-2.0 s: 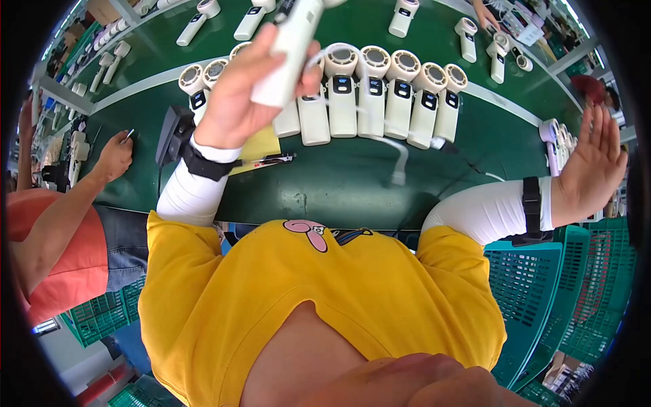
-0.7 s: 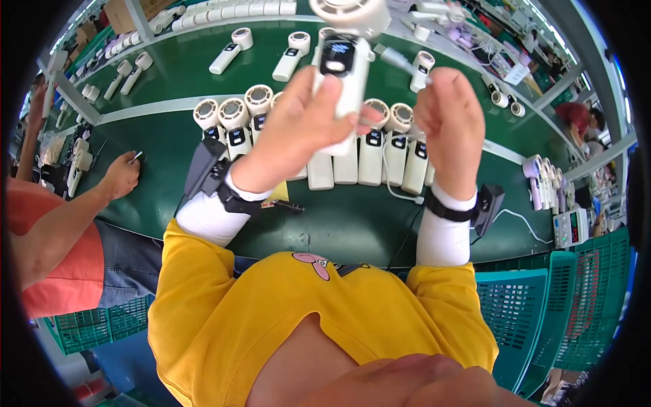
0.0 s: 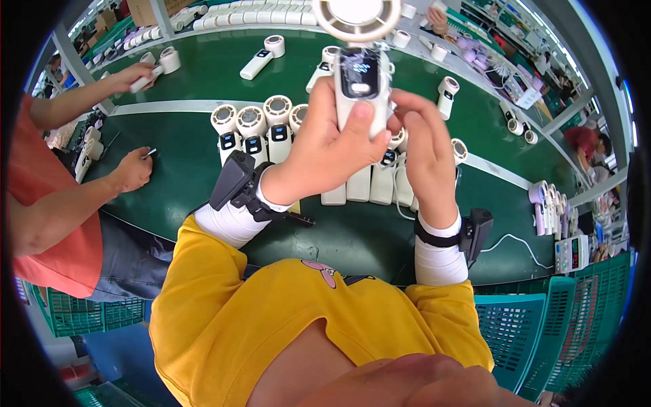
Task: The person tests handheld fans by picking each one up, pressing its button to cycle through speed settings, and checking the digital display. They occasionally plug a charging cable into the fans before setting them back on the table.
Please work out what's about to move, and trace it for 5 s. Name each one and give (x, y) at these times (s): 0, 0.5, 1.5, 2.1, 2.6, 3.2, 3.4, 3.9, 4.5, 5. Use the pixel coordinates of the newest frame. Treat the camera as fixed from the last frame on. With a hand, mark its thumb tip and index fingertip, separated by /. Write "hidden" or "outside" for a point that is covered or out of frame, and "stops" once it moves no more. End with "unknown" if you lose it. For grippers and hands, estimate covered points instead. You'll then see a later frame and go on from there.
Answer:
white handheld fan: (360, 69) (394, 93) (418, 163) (144, 244) (277, 126) (406, 160) (396, 154) (372, 153) (283, 88) (124, 191)
white charging cable: (395, 178) (399, 190) (423, 220) (444, 175) (415, 179) (416, 223) (407, 219) (389, 211) (382, 166) (375, 162)
left hand: (378, 110)/(367, 91) (396, 125)/(387, 122) (406, 211)/(417, 154) (143, 310)/(139, 166) (262, 199)/(270, 96) (386, 190)/(407, 111) (385, 178)/(391, 98) (357, 185)/(362, 85) (283, 131)/(271, 35) (147, 194)/(155, 87)
right hand: (407, 113)/(396, 102) (504, 113)/(478, 95) (497, 165)/(483, 102) (400, 217)/(399, 194) (425, 196)/(419, 193) (427, 191)/(419, 204) (412, 181)/(408, 194) (394, 173)/(388, 179) (455, 140)/(438, 146) (477, 137)/(454, 138)

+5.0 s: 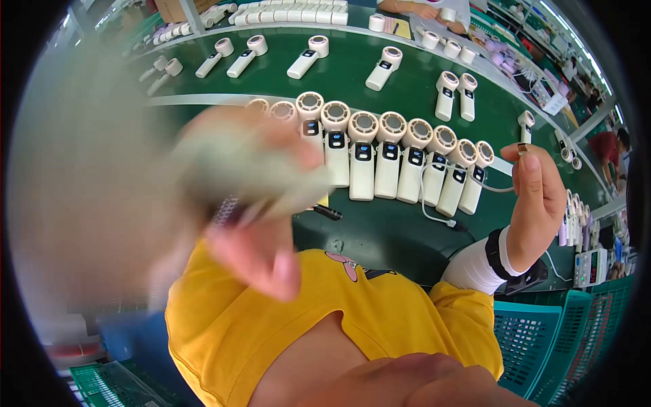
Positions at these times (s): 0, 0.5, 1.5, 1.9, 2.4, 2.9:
white handheld fan: (209, 193) (266, 100) (351, 80) (361, 77) (373, 86) (371, 85)
white handheld fan: (446, 96) (446, 96) (446, 96) (446, 96) (446, 96) (470, 90)
white handheld fan: (467, 96) (467, 96) (467, 96) (467, 96) (467, 96) (484, 97)
white charging cable: (439, 166) (429, 156) (500, 169) (497, 176) (496, 180) (495, 185)
left hand: (241, 197)/(244, 75) (265, 145)/(270, 65) (349, 90)/(363, 65) (360, 92)/(368, 76) (367, 99)/(368, 54) (359, 112)/(372, 52)
right hand: (532, 155)/(510, 151) (518, 147)/(499, 143) (620, 170)/(615, 162) (513, 128)/(517, 132) (486, 118)/(492, 106) (476, 107)/(485, 115)

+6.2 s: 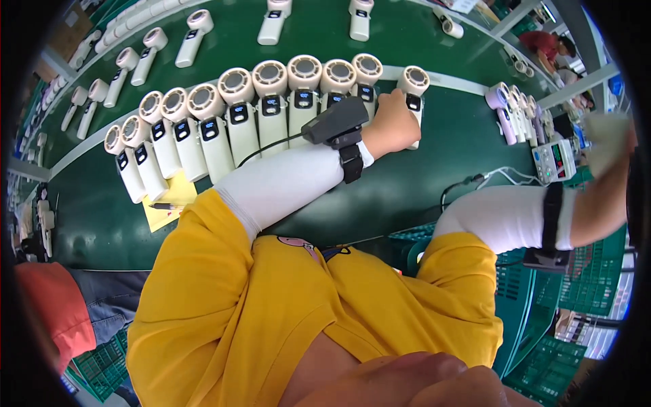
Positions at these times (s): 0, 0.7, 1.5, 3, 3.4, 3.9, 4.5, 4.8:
white handheld fan: (605, 144) (140, 89) (160, 98) hidden hidden (44, 170) (50, 160) hidden
white handheld fan: (616, 137) (59, 100) (184, 261) stops
white charging cable: (509, 171) hidden hidden (325, 90) (316, 122) (182, 126) (182, 130) (237, 70)
left hand: (409, 121)/(398, 97) (161, 105)/(166, 66) (178, 112)/(190, 68) unknown

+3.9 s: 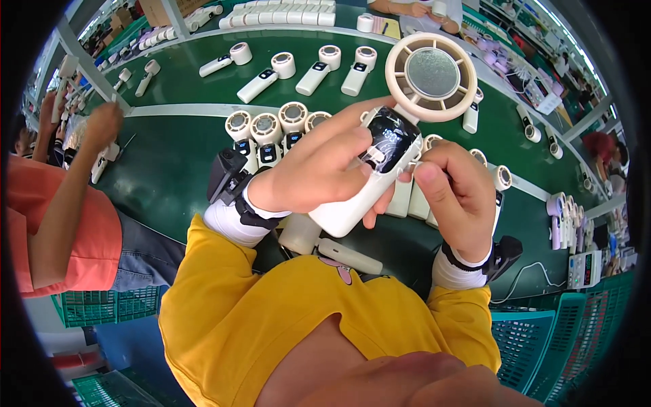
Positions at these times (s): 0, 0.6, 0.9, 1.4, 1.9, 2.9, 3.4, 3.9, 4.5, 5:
white handheld fan: (390, 140) (396, 137) (132, 131) (193, 39) (259, 81) (309, 93) stops
white handheld fan: (331, 247) (331, 247) (331, 247) (336, 258) (353, 237) (424, 201) (382, 209) (112, 282) (348, 149) (374, 179)
white charging cable: (415, 166) (409, 167) (455, 152) (454, 187) (433, 185) (458, 211) (463, 142) (412, 160) (396, 168) (394, 214)
left hand: (361, 174)/(404, 135) (380, 166)/(404, 107) (159, 158)/(186, 58) (211, 54)/(204, 31) (257, 86)/(260, 78) (386, 231)/(383, 193) (379, 229)/(404, 191) (139, 387)/(98, 300) (332, 141)/(354, 109) (356, 190)/(392, 130)
right hand: (415, 173)/(419, 178) (421, 160)/(419, 162) (458, 159)/(457, 159) (359, 272)/(359, 248) (369, 249)/(373, 231) (538, 156)/(487, 106) (472, 158)/(466, 123) (415, 172)/(409, 158) (403, 180)/(400, 185) (403, 214)/(404, 219)

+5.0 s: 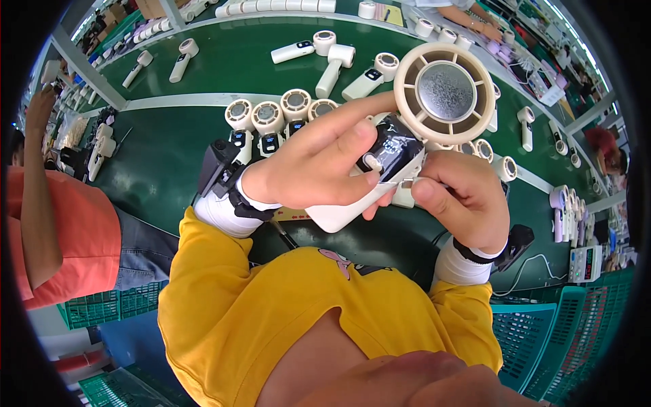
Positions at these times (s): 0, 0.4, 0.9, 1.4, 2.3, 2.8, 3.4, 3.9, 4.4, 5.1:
white handheld fan: (395, 148) (379, 126) (370, 140) (137, 172) (295, 55) (326, 50) (341, 54) stops
white handheld fan: (493, 109) (493, 109) (493, 109) (493, 109) (493, 109) (493, 109) (493, 109) (493, 109) (512, 98) (544, 91)
white handheld fan: (526, 128) (526, 128) (526, 128) (526, 128) (526, 128) (526, 128) (523, 112) (520, 115) (525, 122) (552, 93)
white charging cable: (410, 182) (391, 163) hidden hidden (502, 191) (492, 197) (493, 203) (489, 198) (509, 151) (517, 159)
left hand: (379, 155)/(411, 106) (368, 146)/(370, 89) (353, 153)/(366, 77) (114, 198)/(100, 130) (290, 66)/(287, 61) (300, 55)/(303, 51) (261, 22)/(262, 18) (230, 49)/(233, 48) (236, 59)/(241, 59) (361, 63)/(367, 60)
right hand: (418, 182)/(418, 188) (402, 153)/(400, 168) (399, 159)/(401, 166) (395, 131)/(397, 135) (578, 158)/(574, 159) (529, 147)/(534, 151) (518, 140)/(520, 143) (511, 126)/(513, 131) (507, 124)/(513, 129) (536, 101)/(527, 101)

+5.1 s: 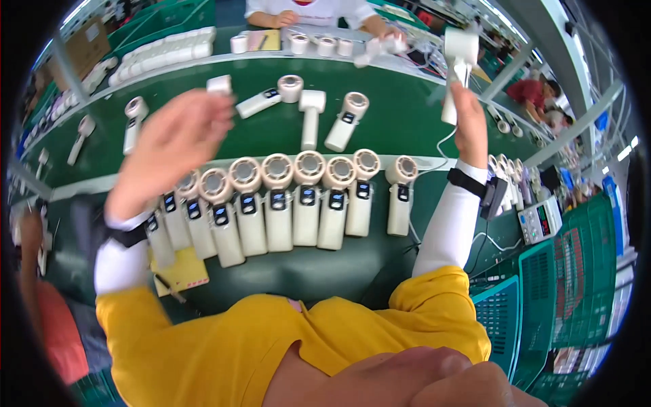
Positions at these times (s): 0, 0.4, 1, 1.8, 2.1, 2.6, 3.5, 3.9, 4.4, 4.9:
white handheld fan: (457, 73) (165, 141) (157, 159) (154, 179) (154, 193) (149, 204) (156, 224) (132, 258) (144, 256) (138, 264)
white handheld fan: (467, 73) (202, 111) (182, 153) (212, 268) (217, 280) (235, 283) stops
white charging cable: (441, 158) hidden hidden (304, 221) (307, 229) (321, 236) (268, 235) (256, 248) stops
left hand: (210, 110)/(225, 102) (198, 112)/(213, 76) (163, 136)/(183, 110) (143, 135)/(160, 135) (131, 136)/(151, 133) (167, 171)/(193, 149) (194, 234)/(207, 165) (210, 244)/(212, 180) (214, 245)/(223, 185) (218, 246)/(227, 189)
right hand: (453, 88)/(443, 91) (213, 146)/(229, 119) (225, 172)/(234, 168) (280, 289)/(271, 280) (287, 295)/(258, 273) (328, 214)/(336, 192) (291, 161)/(280, 131) (265, 163)/(254, 110) (269, 171)/(259, 96) (272, 171)/(264, 94)

